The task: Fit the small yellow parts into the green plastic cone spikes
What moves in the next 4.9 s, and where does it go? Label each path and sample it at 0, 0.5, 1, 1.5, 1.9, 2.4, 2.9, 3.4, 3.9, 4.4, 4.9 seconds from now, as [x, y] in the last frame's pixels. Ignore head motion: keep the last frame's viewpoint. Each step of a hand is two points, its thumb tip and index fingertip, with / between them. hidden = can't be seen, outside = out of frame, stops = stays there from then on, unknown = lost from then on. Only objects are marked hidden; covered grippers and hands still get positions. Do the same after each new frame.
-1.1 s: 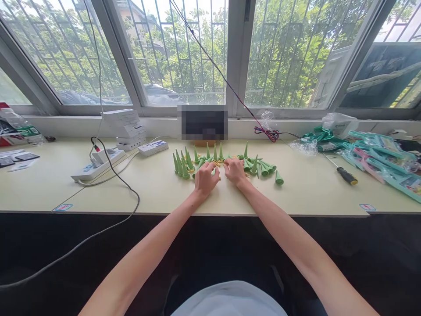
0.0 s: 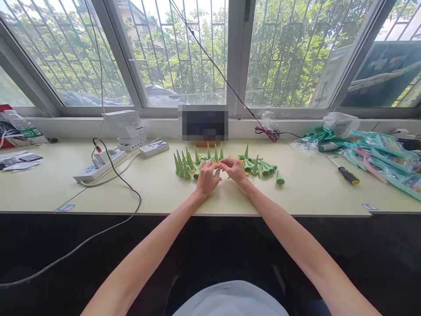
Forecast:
right hand: [220, 164]/[220, 165] [219, 164]/[218, 166] [220, 163]/[221, 167] [219, 164]/[219, 170] [218, 164]/[220, 172] [219, 163]/[222, 173] [217, 163]/[220, 173] [217, 164]/[220, 172] [223, 162]/[223, 165] stops

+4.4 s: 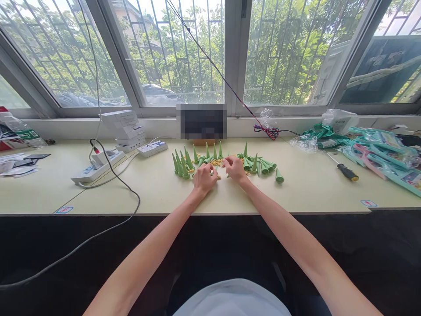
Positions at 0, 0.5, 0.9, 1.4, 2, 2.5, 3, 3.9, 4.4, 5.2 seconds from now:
left hand: [215, 170]/[214, 172] [216, 172]/[214, 172] [215, 171]/[214, 169] [209, 164]/[210, 163] [208, 163]/[209, 165] [209, 163]/[210, 165] [209, 163]/[210, 165] stops
right hand: [223, 160]/[222, 164] [223, 160]/[222, 165] [223, 160]/[222, 165] [222, 162]/[221, 165] [219, 167]/[219, 169] [215, 167]/[216, 167] stops

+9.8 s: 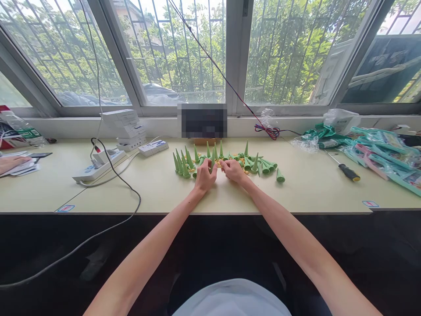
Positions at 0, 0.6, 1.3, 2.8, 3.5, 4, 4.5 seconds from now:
right hand: [219, 160]/[224, 172] [219, 160]/[224, 173] [216, 162]/[224, 172] [214, 168]/[217, 169] stops

